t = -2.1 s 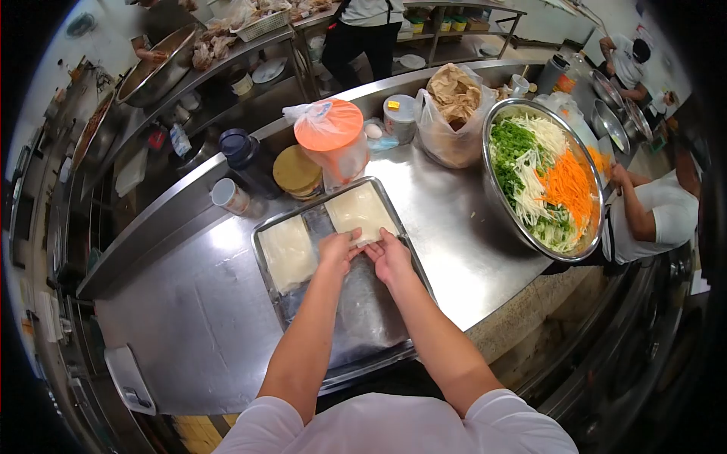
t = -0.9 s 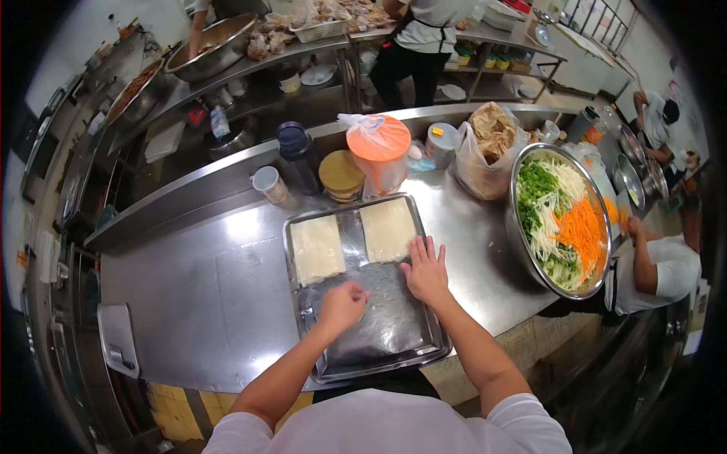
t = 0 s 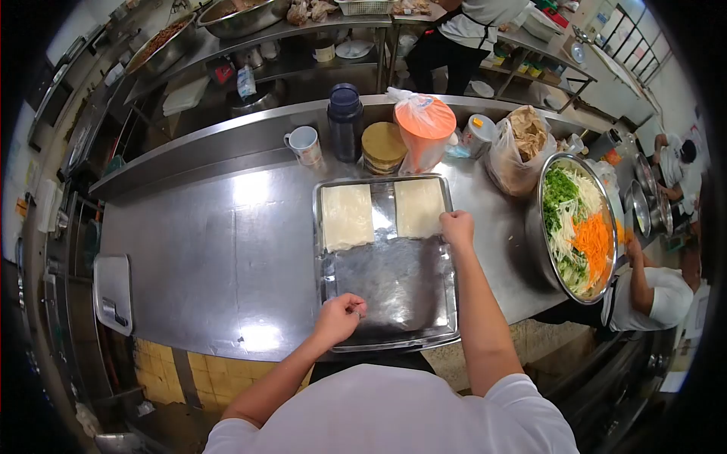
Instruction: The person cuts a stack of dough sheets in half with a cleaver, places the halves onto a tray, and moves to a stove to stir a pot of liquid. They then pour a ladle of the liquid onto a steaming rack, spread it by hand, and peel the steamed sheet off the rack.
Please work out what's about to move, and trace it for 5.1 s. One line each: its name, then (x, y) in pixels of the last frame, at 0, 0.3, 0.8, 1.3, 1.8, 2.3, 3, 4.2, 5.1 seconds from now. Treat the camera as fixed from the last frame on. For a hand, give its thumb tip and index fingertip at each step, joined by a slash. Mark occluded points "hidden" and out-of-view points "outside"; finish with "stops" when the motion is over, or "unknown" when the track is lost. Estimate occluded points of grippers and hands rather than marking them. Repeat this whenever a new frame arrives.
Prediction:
left hand: (361, 307)/(361, 306) (353, 307)/(354, 307) (350, 307)/(351, 306) (350, 311)/(351, 310) (361, 314)/(362, 312) (361, 330)/(362, 326) (204, 391)/(205, 387) (127, 426)/(129, 426) (101, 412)/(102, 413)
right hand: (444, 217)/(445, 221) (450, 213)/(450, 216) (437, 218)/(440, 219) (442, 224)/(443, 224) (428, 248)/(446, 230) (413, 275)/(418, 262) (212, 376)/(213, 364) (113, 418)/(114, 415) (100, 408)/(101, 407)

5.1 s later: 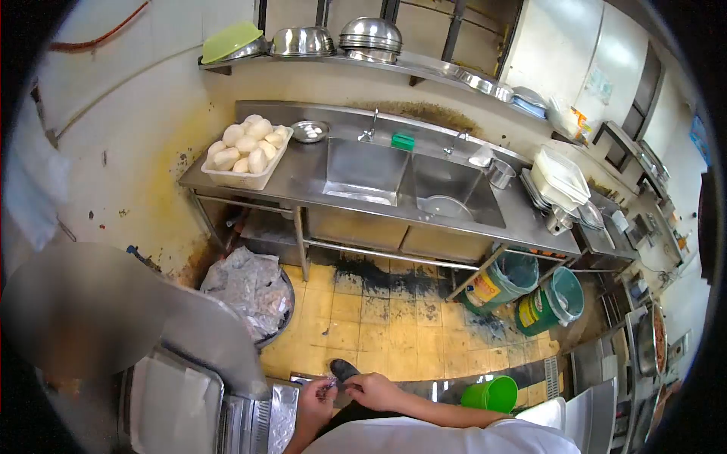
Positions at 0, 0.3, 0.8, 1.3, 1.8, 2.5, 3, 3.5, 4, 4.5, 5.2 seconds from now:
left hand: (336, 390)/(332, 385) (332, 331)/(326, 327) (338, 290)/(333, 288) (320, 301)/(314, 299) (303, 443)/(295, 444) outside unknown
right hand: (349, 392)/(347, 384) (346, 325)/(343, 320) (349, 285)/(347, 283) (323, 304)/(320, 303) (307, 436)/(302, 432) outside outside unknown

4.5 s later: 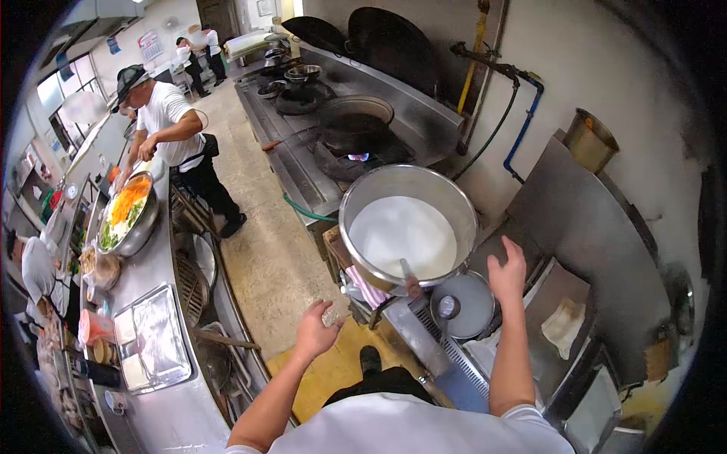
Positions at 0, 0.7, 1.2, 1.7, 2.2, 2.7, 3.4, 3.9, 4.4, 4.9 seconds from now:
left hand: (342, 319)/(330, 303) (374, 267)/(374, 260) (373, 264)/(372, 257) (372, 266)/(372, 259) (373, 268)/(373, 261) (370, 268)/(374, 261) (372, 267)/(375, 260) (370, 270)/(374, 261) (372, 266)/(374, 258) (364, 269)/(373, 260)
right hand: (494, 255)/(500, 240) (417, 213)/(413, 216) (409, 217)/(409, 221) (410, 215)/(407, 218) (445, 303)/(443, 301) (355, 307)/(361, 303) (471, 295)/(472, 290) (391, 209)/(383, 211) (381, 211)/(373, 213) (379, 208)/(375, 211)

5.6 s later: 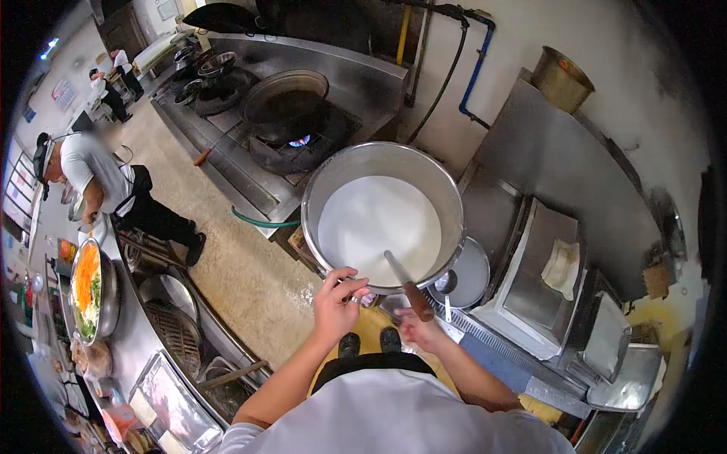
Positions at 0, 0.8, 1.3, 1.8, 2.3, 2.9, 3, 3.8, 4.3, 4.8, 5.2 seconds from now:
long metal spatula with wooden handle: (404, 280) (404, 280) (404, 280) (390, 271) (429, 213) (429, 276) (407, 268) (421, 257) (451, 237) (421, 236) (449, 254)
right hand: (402, 319)/(395, 313) (455, 295)/(459, 290) (482, 282)/(484, 273) (421, 321)/(389, 314) (464, 230)/(467, 231) (453, 312)/(458, 308) (428, 311)/(426, 291) (465, 293)/(466, 288) (504, 265)/(496, 259) (461, 286)/(458, 266) (487, 275)/(490, 268)

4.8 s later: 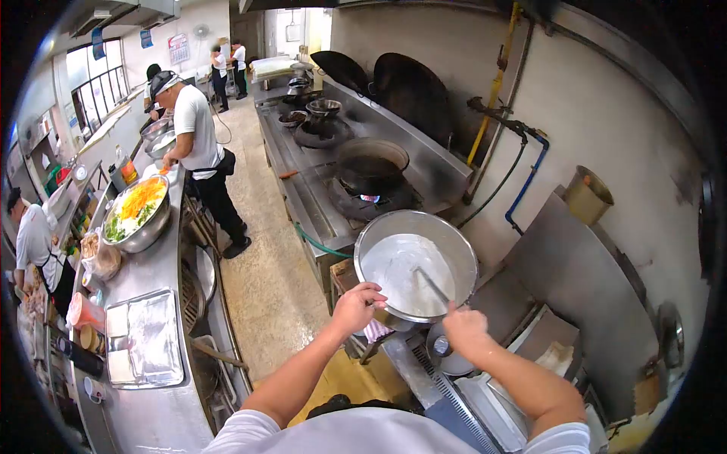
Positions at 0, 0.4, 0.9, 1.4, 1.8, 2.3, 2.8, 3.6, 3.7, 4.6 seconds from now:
long metal spatula with wooden handle: (437, 291) (453, 306) (448, 291) (425, 301) (453, 303) (437, 290) (433, 310) (421, 296) (433, 290) (432, 300)
right hand: (455, 325)/(457, 311) (476, 311)/(480, 310) (463, 327)/(464, 311) (443, 329)/(446, 318) (477, 318)/(478, 316) (453, 329)/(455, 321) (455, 325)/(458, 323) (437, 328)/(438, 324) (444, 327)/(446, 325) (449, 333)/(444, 341)

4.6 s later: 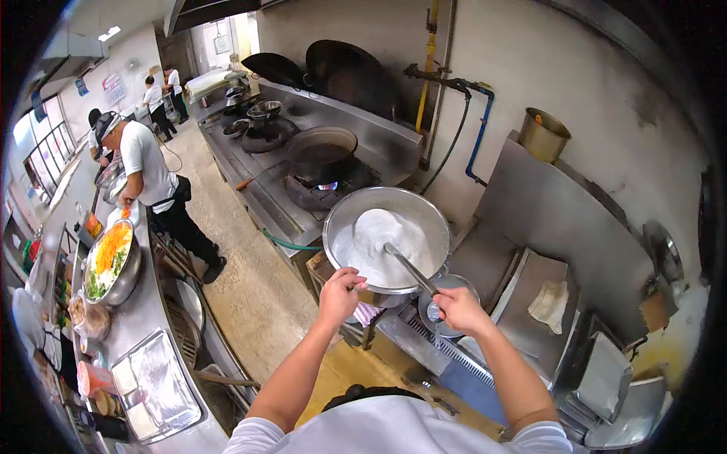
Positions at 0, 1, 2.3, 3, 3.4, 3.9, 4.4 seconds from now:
long metal spatula with wooden handle: (411, 269) (422, 262) (346, 261) stops
peaked steel steamer lid: (535, 310) (535, 310) (563, 308) (587, 283) (565, 296) outside outside
stained folded cream cloth: (549, 305) (549, 305) (567, 298) (589, 286) (576, 329) outside outside
left hand: (364, 285)/(363, 279) (364, 286)/(362, 281) (515, 353)/(511, 345) (493, 362)/(489, 351) (404, 423)/(392, 412) outside outside
right hand: (435, 297)/(433, 306) (445, 306)/(447, 298) (560, 295)/(567, 293) (592, 284)/(601, 273) (593, 308)/(611, 273) outside outside

